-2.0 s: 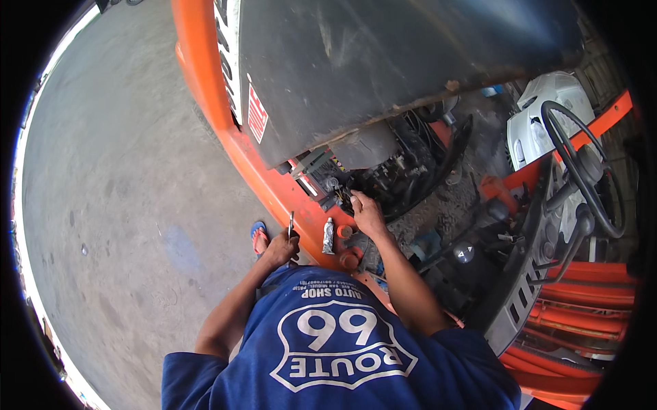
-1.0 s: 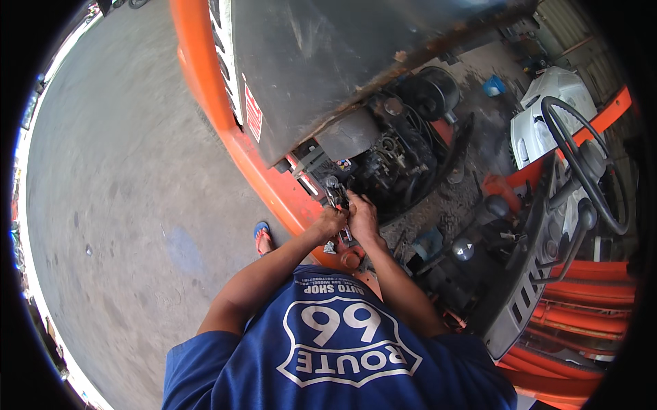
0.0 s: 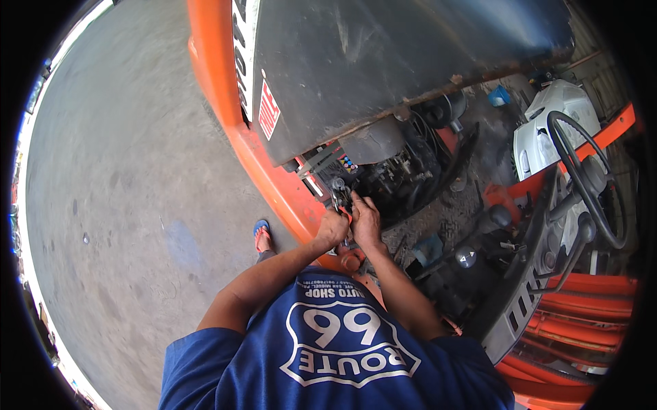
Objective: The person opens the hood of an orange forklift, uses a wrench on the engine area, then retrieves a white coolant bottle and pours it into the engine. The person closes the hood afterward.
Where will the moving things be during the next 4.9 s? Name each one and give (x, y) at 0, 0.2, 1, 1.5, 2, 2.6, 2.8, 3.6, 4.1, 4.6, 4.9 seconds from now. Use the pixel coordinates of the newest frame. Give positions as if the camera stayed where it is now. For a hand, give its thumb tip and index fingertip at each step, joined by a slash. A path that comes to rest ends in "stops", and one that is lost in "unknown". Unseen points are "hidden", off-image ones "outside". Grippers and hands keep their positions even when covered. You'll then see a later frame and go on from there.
left hand: (343, 212)/(338, 215) (344, 213)/(339, 216) (346, 212)/(338, 218) (347, 211)/(339, 216) (351, 211)/(343, 220) (352, 215)/(349, 219) (352, 213)/(348, 218) (353, 202)/(353, 211) (342, 204)/(344, 209) stops

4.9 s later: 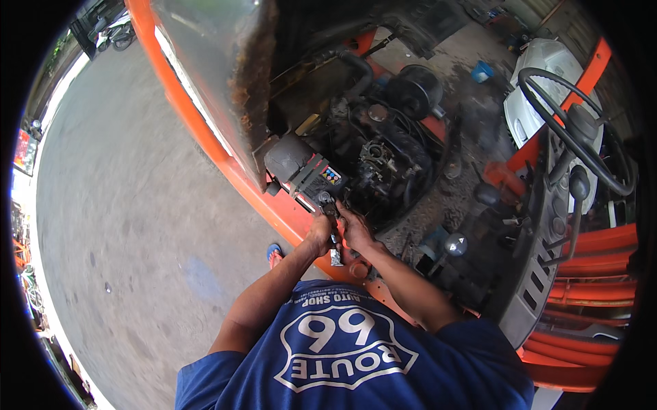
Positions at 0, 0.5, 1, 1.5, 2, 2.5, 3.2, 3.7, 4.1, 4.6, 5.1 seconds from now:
metal pliers with red handles: (331, 218) (331, 219) (330, 218) (330, 218) (330, 218) (294, 245) (289, 256) (290, 247) (340, 253) hidden hidden
small metal wrench: (339, 210) (338, 210) (337, 210) (338, 211) (339, 210) (339, 206) (347, 201) (327, 229) hidden hidden hidden
left hand: (334, 218)/(336, 220) (332, 218)/(336, 223) (331, 221)/(334, 225) (331, 219)/(335, 224) (336, 223)/(340, 226) (301, 252)/(303, 256) (294, 266)/(297, 272) (295, 261)/(296, 263) (333, 285)/(337, 267) (287, 277)/(287, 270) (255, 306)/(257, 306)
right hand: (345, 224)/(337, 199) (347, 231)/(336, 200) (343, 230)/(337, 200) (347, 229)/(338, 202) (346, 222)/(341, 199) (336, 216)/(343, 215) (347, 208)/(348, 203) (325, 235)/(327, 232) (333, 257)/(333, 252) (399, 269)/(402, 274) (380, 260)/(396, 252)

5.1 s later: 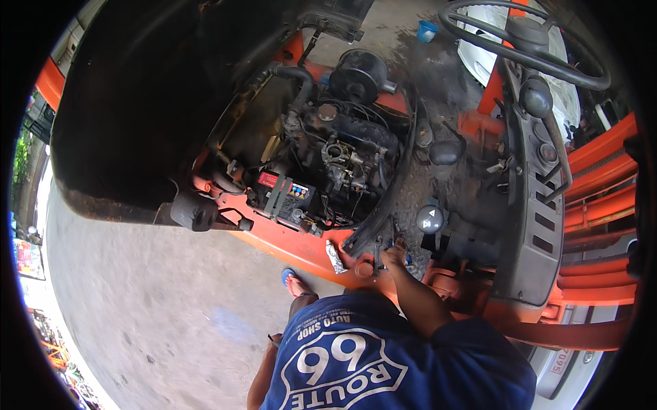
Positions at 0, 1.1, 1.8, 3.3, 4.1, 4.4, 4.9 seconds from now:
left hand: (284, 333)/(286, 333) (277, 322)/(280, 322) (276, 315)/(278, 313) (278, 314)/(279, 319) (280, 320)/(282, 318) (280, 325)/(281, 323) (289, 343)/(292, 342)
right hand: (385, 251)/(399, 238) (381, 220)/(390, 204) (372, 238)/(389, 211) (372, 242)/(385, 214) (364, 266)/(362, 260) (356, 268)/(356, 263) (353, 275)/(352, 266)

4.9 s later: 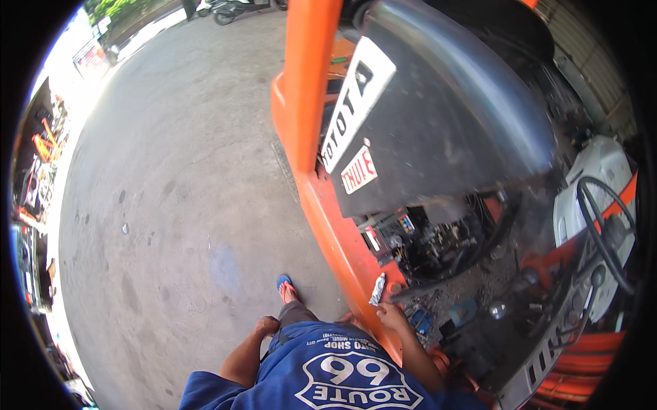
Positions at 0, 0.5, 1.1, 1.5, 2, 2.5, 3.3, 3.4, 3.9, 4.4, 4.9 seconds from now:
left hand: (277, 324)/(278, 325) (232, 307)/(235, 307) (202, 241)/(205, 242) (195, 249)/(197, 251) (182, 158)/(183, 161) (194, 106)/(194, 110) (307, 41)/(307, 42) (313, 38)/(314, 40) (341, 46)/(339, 49) (411, 55)/(408, 55) (451, 79)/(451, 83)
right hand: (377, 312)/(379, 305) (314, 264)/(317, 259) (262, 160)/(263, 155) (259, 81)/(263, 74) (326, 95)/(345, 90) (333, 36)/(343, 31) (343, 42)/(352, 41) (351, 41)/(359, 41) (419, 57)/(417, 59) (413, 58)/(418, 60) (461, 73)/(463, 78)

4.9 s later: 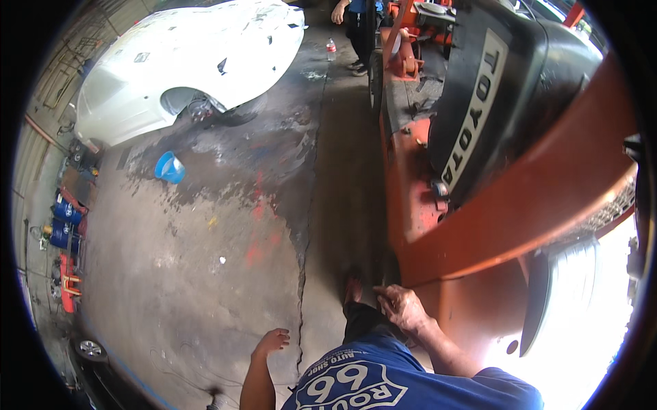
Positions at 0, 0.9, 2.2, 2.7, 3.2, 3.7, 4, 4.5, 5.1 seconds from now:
white coolant bottle: hidden hidden (406, 68) outside outside (387, 61) (378, 36) (370, 6) (370, 9)
left hand: (284, 336)/(286, 331) (267, 176)/(269, 177) (316, 97)/(318, 100) (361, 11)/outside (361, 14)/(373, 1) (368, 61)/(385, 55) (368, 35)/(386, 23) (365, 7)/outside (365, 11)/(379, 2)
right hand: (383, 300)/(379, 290) (400, 71)/(402, 75) (416, 63)/(423, 69) outside outside (369, 65)/(396, 64) (380, 44)/(400, 38) (378, 16)/(394, 10) (382, 21)/(396, 15)

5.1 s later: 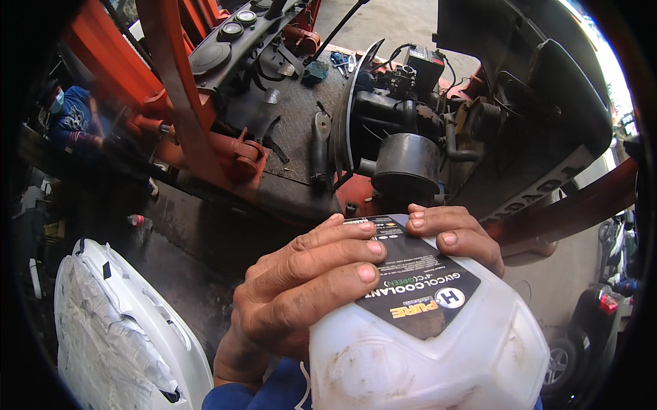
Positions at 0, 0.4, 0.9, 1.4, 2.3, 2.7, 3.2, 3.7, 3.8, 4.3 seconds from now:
white coolant bottle: (421, 320) (377, 240) (377, 242) (445, 313) (545, 342) (553, 332) (591, 265) (592, 195) (585, 182) (556, 114)
left hand: (379, 320)/(372, 271) (355, 254)/(349, 201) (372, 268)/(364, 231) (444, 292)/(454, 264) (458, 274)/(453, 264) (535, 265)/(532, 262) (532, 244)/(526, 242) (548, 185)/(543, 183) (548, 171)/(543, 170) (559, 121)/(549, 112)
right hand: (414, 278)/(435, 238) (377, 244)/(387, 201) (375, 268)/(385, 236) (432, 328)/(454, 320) (538, 340)/(544, 349) (550, 330)/(553, 338) (588, 268)/(593, 269) (590, 197)/(593, 197) (583, 184)/(586, 183) (560, 119)/(556, 112)

